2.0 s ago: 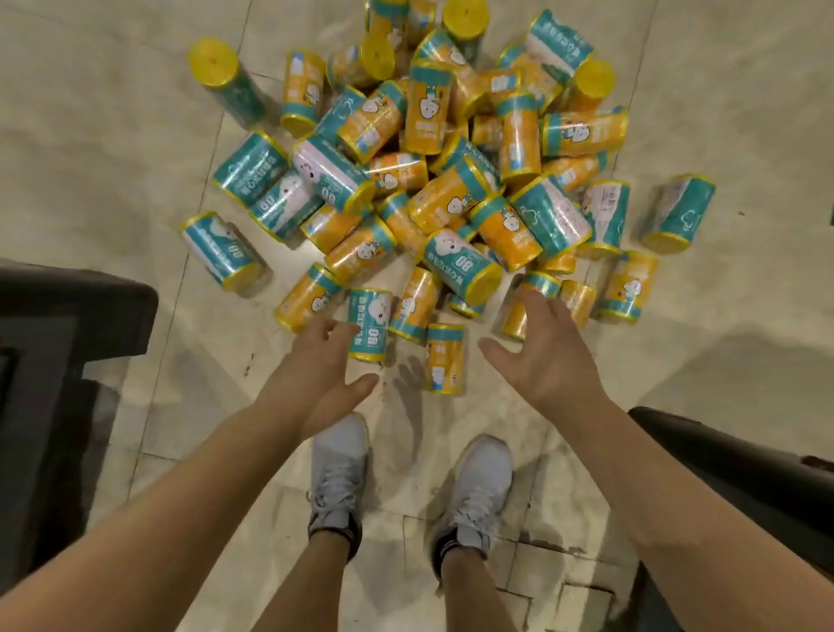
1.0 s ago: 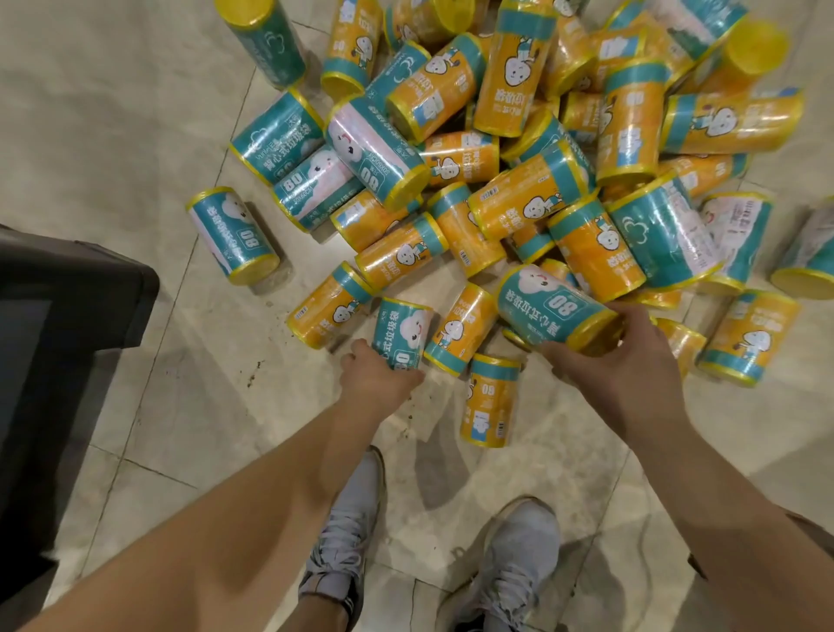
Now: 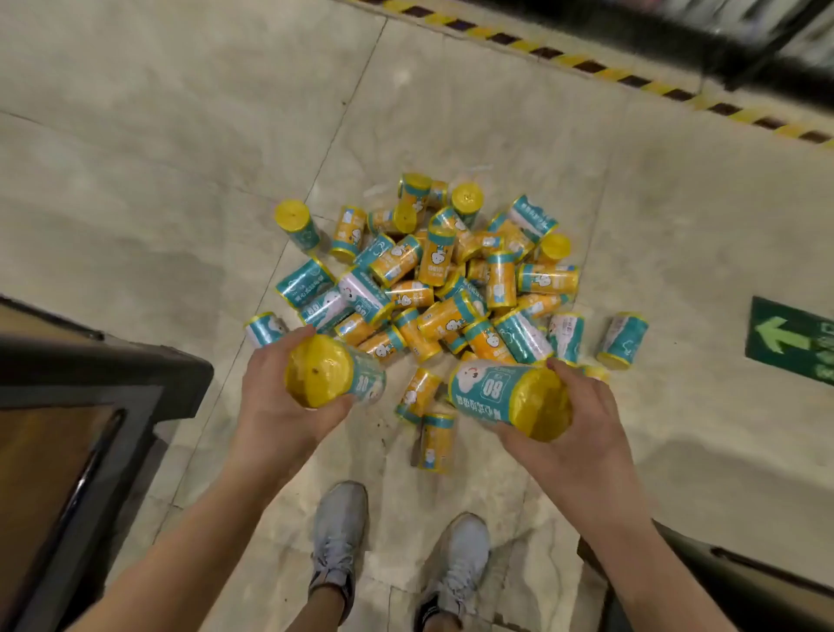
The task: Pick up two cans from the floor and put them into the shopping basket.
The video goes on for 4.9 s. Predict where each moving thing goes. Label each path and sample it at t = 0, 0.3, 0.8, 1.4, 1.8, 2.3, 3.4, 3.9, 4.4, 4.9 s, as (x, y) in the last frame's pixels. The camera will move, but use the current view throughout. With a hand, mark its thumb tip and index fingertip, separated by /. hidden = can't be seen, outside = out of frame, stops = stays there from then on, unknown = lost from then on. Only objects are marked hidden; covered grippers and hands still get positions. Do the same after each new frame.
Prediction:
teal can with yellow lid: (336, 373) (238, 306) hidden hidden hidden hidden hidden hidden hidden outside
teal can with yellow lid: (508, 396) (720, 441) hidden hidden hidden hidden hidden hidden hidden outside
left hand: (357, 400)/(313, 330) (279, 417)/(110, 114) unknown
right hand: (498, 429)/(549, 358) (667, 508)/(808, 317) unknown

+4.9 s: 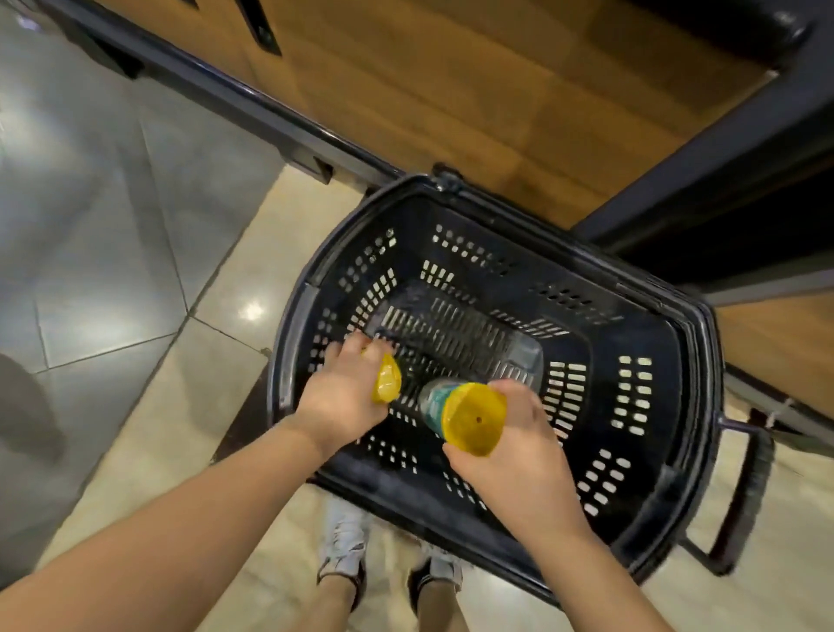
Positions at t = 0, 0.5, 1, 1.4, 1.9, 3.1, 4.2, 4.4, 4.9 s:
teal can with yellow lid: (463, 413) (460, 400) (430, 390) (404, 402) (425, 407) hidden hidden hidden hidden
left hand: (381, 405)/(388, 347) (364, 388)/(379, 356) (366, 393)/(377, 363) (384, 387)/(379, 362) (421, 379)/(414, 340) unknown
right hand: (446, 450)/(489, 387) (446, 427)/(481, 370) (424, 421)/(440, 359) (403, 423)/(412, 374) (447, 386)/(459, 340) unknown

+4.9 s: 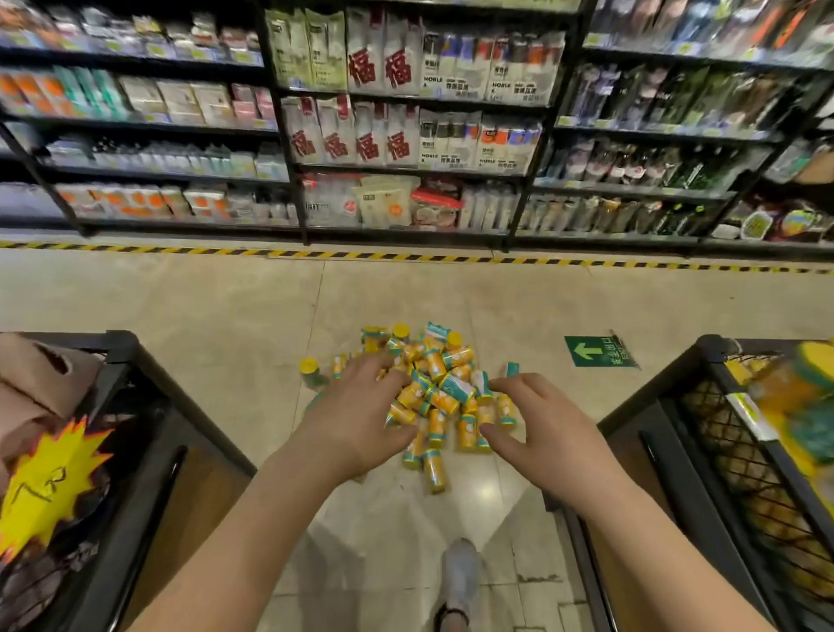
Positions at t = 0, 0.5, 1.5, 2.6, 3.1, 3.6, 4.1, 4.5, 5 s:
orange can with yellow lid: (414, 450) (414, 450) (414, 450) (404, 440) (400, 410) (415, 300) (434, 88) (405, 54) (362, 144)
orange can with yellow lid: (434, 470) (434, 470) (434, 470) (429, 471) (433, 444) (467, 312) (533, 88) (500, 61) (450, 101)
left hand: (419, 422)/(413, 371) (440, 378)/(429, 354) (421, 457)/(414, 442) (413, 452)/(402, 445) (410, 424)/(400, 411) (430, 322)/(415, 307) (450, 123)/(433, 77) (431, 73)/(402, 35) (405, 168)/(345, 123)
right hand: (482, 424)/(487, 382) (480, 384)/(481, 364) (445, 453)/(448, 445) (427, 464)/(440, 460) (427, 446)/(435, 431) (457, 321)/(470, 293) (518, 92)/(544, 45) (490, 48)/(506, 12) (447, 100)/(433, 46)

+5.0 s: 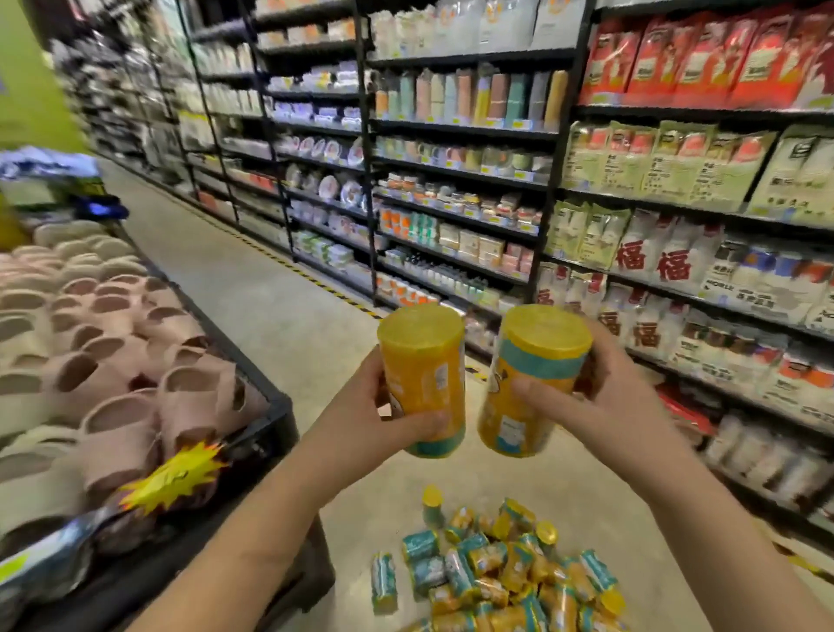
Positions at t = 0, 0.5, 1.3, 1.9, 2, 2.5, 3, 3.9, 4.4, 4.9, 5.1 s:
orange can with yellow lid: (425, 381) outside hidden hidden hidden hidden hidden hidden hidden hidden hidden
orange can with yellow lid: (532, 381) outside hidden hidden hidden hidden hidden hidden outside hidden hidden
left hand: (453, 421)/(424, 355) outside unknown
right hand: (513, 383)/(539, 321) outside unknown

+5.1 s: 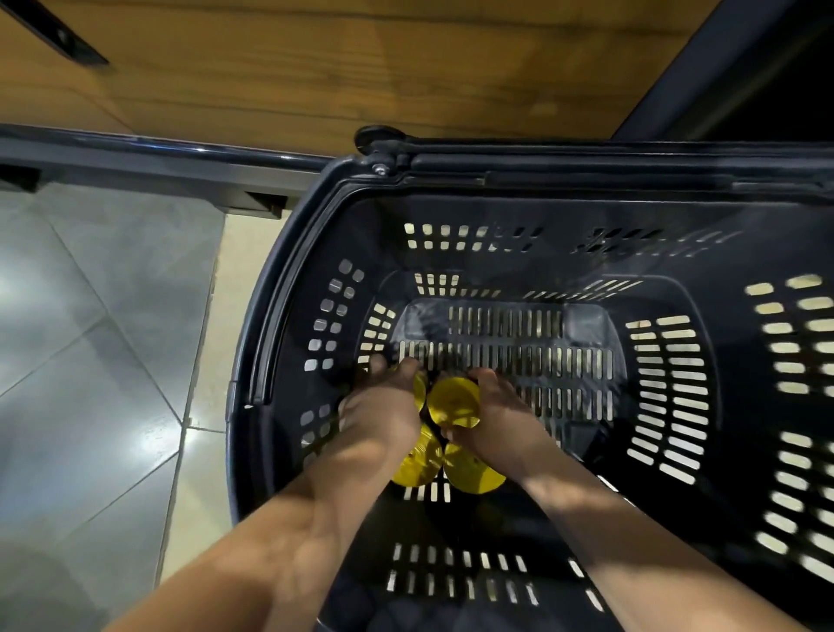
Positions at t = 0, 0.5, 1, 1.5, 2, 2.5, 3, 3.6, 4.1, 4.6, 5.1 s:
orange can with yellow lid: (416, 390) outside hidden hidden hidden hidden hidden hidden hidden hidden hidden
orange can with yellow lid: (453, 403) (466, 417) (466, 417) hidden hidden hidden hidden hidden hidden hidden hidden
left hand: (400, 416)/(415, 363) (521, 354)/(511, 238) unknown
right hand: (446, 430)/(469, 376) (629, 369)/(656, 227) unknown

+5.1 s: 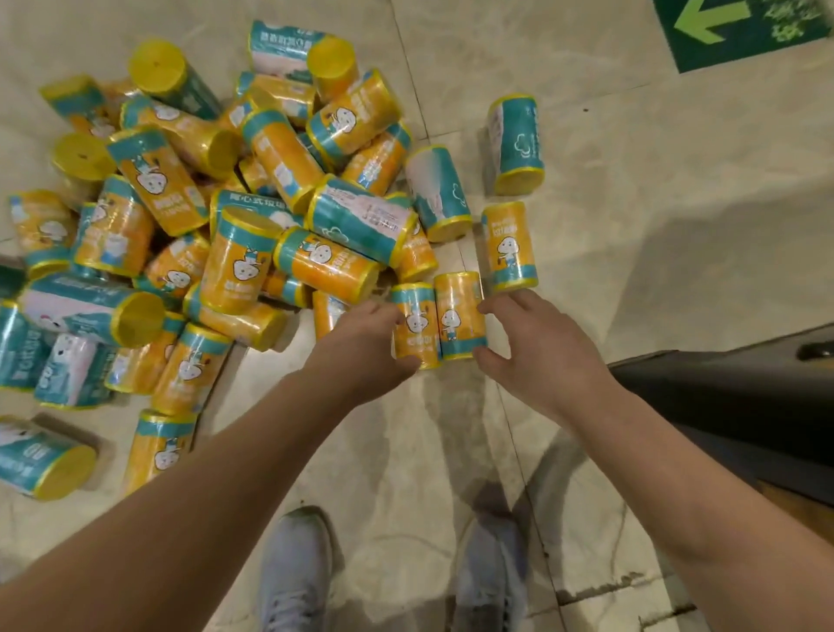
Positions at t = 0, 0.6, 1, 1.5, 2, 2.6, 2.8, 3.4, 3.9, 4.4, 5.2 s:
orange can with yellow lid: (414, 326) (410, 331) (374, 345) (276, 262) hidden hidden hidden hidden hidden hidden hidden
orange can with yellow lid: (460, 314) (460, 314) (458, 317) (489, 226) hidden hidden hidden hidden hidden hidden hidden
left hand: (418, 360)/(400, 314) (434, 329)/(406, 315) (390, 364)/(357, 320) (315, 297)/(241, 199) unknown
right hand: (475, 347)/(483, 306) (475, 330)/(481, 302) (434, 320)/(463, 311) (440, 271)/(505, 196) unknown

